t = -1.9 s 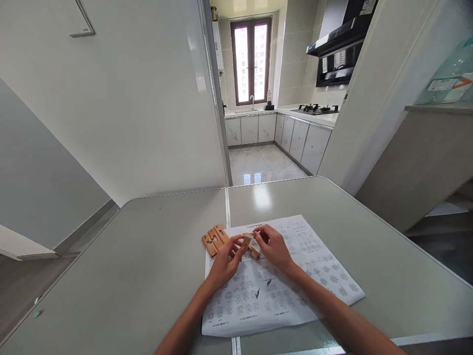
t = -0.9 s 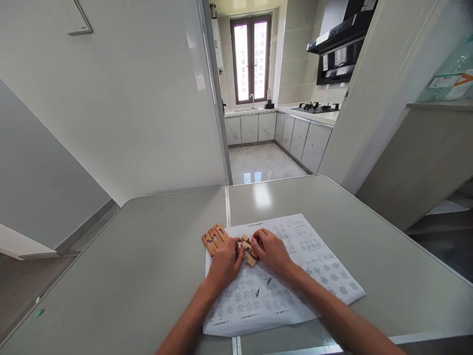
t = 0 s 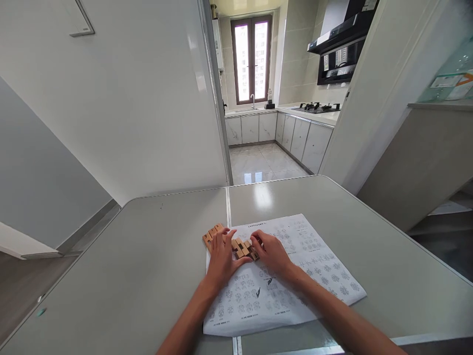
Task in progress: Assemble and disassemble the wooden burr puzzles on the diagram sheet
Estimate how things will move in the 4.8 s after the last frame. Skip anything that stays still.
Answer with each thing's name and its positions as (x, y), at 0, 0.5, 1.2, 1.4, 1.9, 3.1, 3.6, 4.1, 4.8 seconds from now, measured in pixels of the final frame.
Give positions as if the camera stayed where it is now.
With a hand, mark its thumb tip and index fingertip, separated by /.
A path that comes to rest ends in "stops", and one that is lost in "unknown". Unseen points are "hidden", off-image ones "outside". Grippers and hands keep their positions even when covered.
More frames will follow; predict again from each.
pale notched wooden block: (237, 248) (235, 246) (235, 244) (234, 240) (227, 238) stops
pale notched wooden block: (242, 248) (241, 246) (241, 242) (239, 239) (233, 236) stops
pale notched wooden block: (250, 248) (250, 249) (246, 240) (245, 237) (239, 235) stops
left hand: (249, 256)/(238, 231) (243, 254)/(233, 228) (243, 250)/(232, 229) (240, 247)/(231, 228) (238, 246)/(231, 230) (244, 255)/(247, 252) (243, 255)/(246, 253) (242, 255)/(246, 253) (236, 248)/(239, 247)
right hand: (253, 237)/(252, 243) (246, 254)/(242, 244) (249, 251)/(252, 257) (247, 251)/(249, 253) (248, 251)/(243, 250) (253, 254)/(250, 263) stops

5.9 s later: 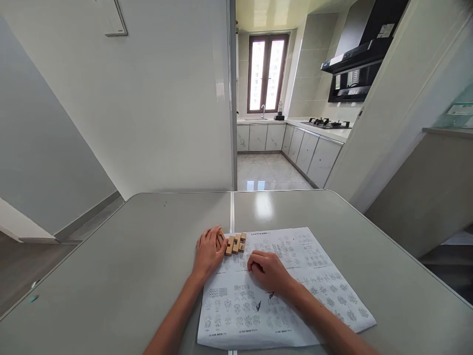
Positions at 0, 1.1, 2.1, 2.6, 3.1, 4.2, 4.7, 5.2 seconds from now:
flat brown slotted wooden piece: hidden hidden (210, 271) (213, 274) (216, 281) (220, 283) (218, 250) (237, 255)
flat brown slotted wooden piece: hidden hidden (217, 266) (222, 270) (225, 274) (232, 282) stops
flat brown slotted wooden piece: (221, 237) (222, 242) (229, 266) (234, 269) (237, 267) (241, 270) (242, 256) (248, 243)
pale notched wooden block: (230, 246) (237, 248) (239, 248) (239, 248) (239, 248) (239, 248) (239, 248) hidden
left hand: (224, 239)/(222, 229) (232, 248)/(221, 229) (214, 246)/(218, 245) (216, 248)/(220, 250) (226, 256)/(220, 261) (225, 256)/(219, 270) (210, 239)/(215, 253) (234, 256)/(235, 260)
right hand: (257, 264)/(251, 273) (256, 264)/(251, 274) (249, 271)/(239, 269) (240, 285)/(235, 277) (246, 281)/(245, 277) (247, 278)/(241, 267) (247, 261)/(247, 262) (251, 251)/(247, 247)

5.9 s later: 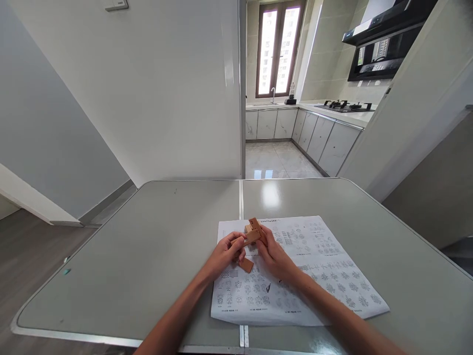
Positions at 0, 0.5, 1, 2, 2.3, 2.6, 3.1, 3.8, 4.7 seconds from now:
flat brown slotted wooden piece: (251, 238) (252, 239) (250, 238) (249, 239) (250, 239) (250, 240) (250, 242) (248, 243) (237, 226)
flat brown slotted wooden piece: (256, 227) (258, 228) (256, 227) (253, 230) (253, 229) (252, 231) (252, 232) (248, 232) (236, 225)
left hand: (244, 237)/(246, 241) (247, 241)/(253, 245) (246, 239)/(249, 246) (247, 239)/(249, 245) (247, 238)/(249, 245) (247, 239)/(248, 247) (248, 241)/(250, 249) (251, 243)/(254, 248) (232, 227)/(235, 232)
right hand: (259, 241)/(255, 227) (261, 240)/(257, 223) (261, 243)/(257, 220) (259, 246)/(253, 222) (259, 247)/(255, 223) (258, 248)/(253, 224) (260, 249)/(253, 225) (257, 249)/(248, 227) (253, 251)/(252, 233)

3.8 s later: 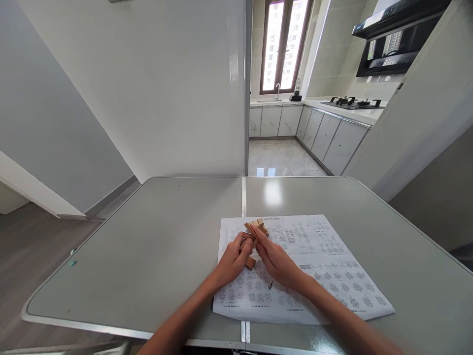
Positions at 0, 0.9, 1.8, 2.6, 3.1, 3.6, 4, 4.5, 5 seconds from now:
flat brown slotted wooden piece: (250, 240) (239, 223) (243, 222) (254, 245) (255, 246) (255, 248) (254, 246) (253, 244) (253, 242)
flat brown slotted wooden piece: (250, 262) (250, 262) (251, 257) (265, 240) (266, 242) (267, 243) (263, 248) stops
flat brown slotted wooden piece: (250, 229) (239, 222) (242, 221) (254, 250) (254, 250) (255, 251) (254, 251) (255, 251) (256, 247)
left hand: (253, 240)/(256, 245) (235, 224)/(237, 229) (237, 228)/(238, 229) (252, 240)/(252, 246) (251, 241)/(252, 246) (252, 241)/(252, 246) (251, 241)/(253, 247) (252, 242)/(255, 249) (254, 242)/(255, 232)
right hand: (259, 247)/(251, 224) (255, 248)/(255, 230) (257, 245)/(258, 252) (272, 226)/(274, 238) (271, 228)/(275, 241) (271, 227)/(274, 241) (267, 231)/(267, 241) (266, 233)/(266, 243) (264, 234)/(264, 243)

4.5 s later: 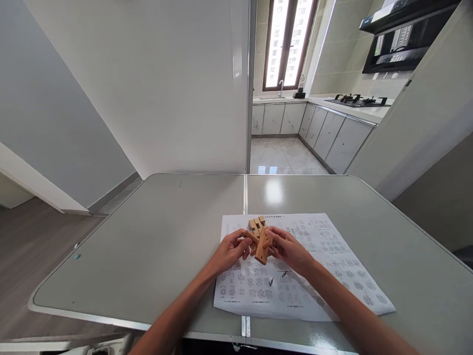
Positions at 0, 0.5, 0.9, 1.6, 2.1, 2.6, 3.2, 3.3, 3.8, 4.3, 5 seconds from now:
flat brown slotted wooden piece: (254, 241) (254, 238) (254, 238) (253, 244) (271, 216) (302, 212) (311, 213) stops
flat brown slotted wooden piece: (264, 247) (261, 245) (259, 245) (253, 246) (271, 216) (302, 212) (310, 211) stops
flat brown slotted wooden piece: (256, 248) (257, 243) (257, 242) (256, 248) (271, 216) (302, 212) (310, 211) stops
pale notched wooden block: (254, 229) (254, 229) (254, 229) (254, 229) (254, 229) (254, 229) (254, 229) (254, 229) (255, 229) (252, 232) (243, 239)
pale notched wooden block: (258, 223) (258, 223) (258, 223) (258, 223) (258, 223) (258, 223) (258, 223) (258, 223) (258, 223) (256, 233) (255, 239)
pale notched wooden block: (262, 221) (262, 221) (262, 221) (262, 221) (262, 221) (262, 221) (262, 221) (262, 221) (262, 221) (261, 232) (272, 234)
left hand: (253, 238)/(255, 245) (255, 239)/(256, 229) (265, 265)/(252, 219) (261, 252)/(256, 227) (255, 239)/(249, 218) (255, 239)/(254, 229) (253, 241)/(254, 232) (253, 242)/(253, 231) (255, 244)/(256, 227) (259, 248)/(255, 223) (248, 243)/(243, 238)
right hand: (267, 230)/(267, 240) (265, 231)/(264, 240) (263, 232)/(263, 240) (262, 239)/(257, 240) (279, 221)/(279, 224) (297, 213)/(301, 211) (304, 211)/(307, 211) (304, 210)/(307, 213) (268, 229)/(267, 220) (261, 243)/(254, 222) (268, 235)/(268, 234)

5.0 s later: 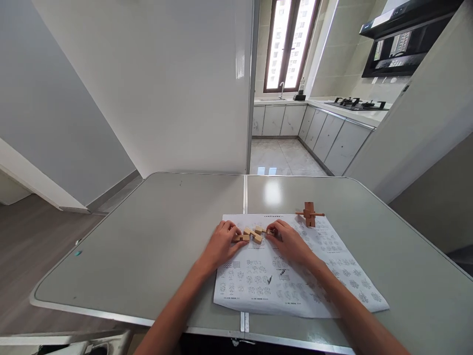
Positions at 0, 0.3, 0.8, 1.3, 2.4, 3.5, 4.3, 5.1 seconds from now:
pale notched wooden block: (242, 238) (240, 225) (243, 229) (246, 232) (254, 228) (249, 226) (251, 234) (250, 241)
pale notched wooden block: (271, 232) (262, 221) (259, 226) (257, 228) (249, 233) (242, 224) (251, 237) (249, 244)
left hand: (247, 242)/(242, 237) (239, 222)/(242, 233) (246, 230)/(251, 236) (250, 237)/(252, 238) (255, 238)/(257, 249) (244, 224)/(246, 225) (251, 234)/(252, 229) (259, 253)/(257, 228)
right hand: (267, 234)/(267, 234) (267, 227)/(264, 225) (267, 229)/(261, 228) (267, 228)/(260, 223) (261, 241)/(258, 240) (260, 233)/(261, 234) (265, 229)/(265, 238) (258, 238)/(265, 246)

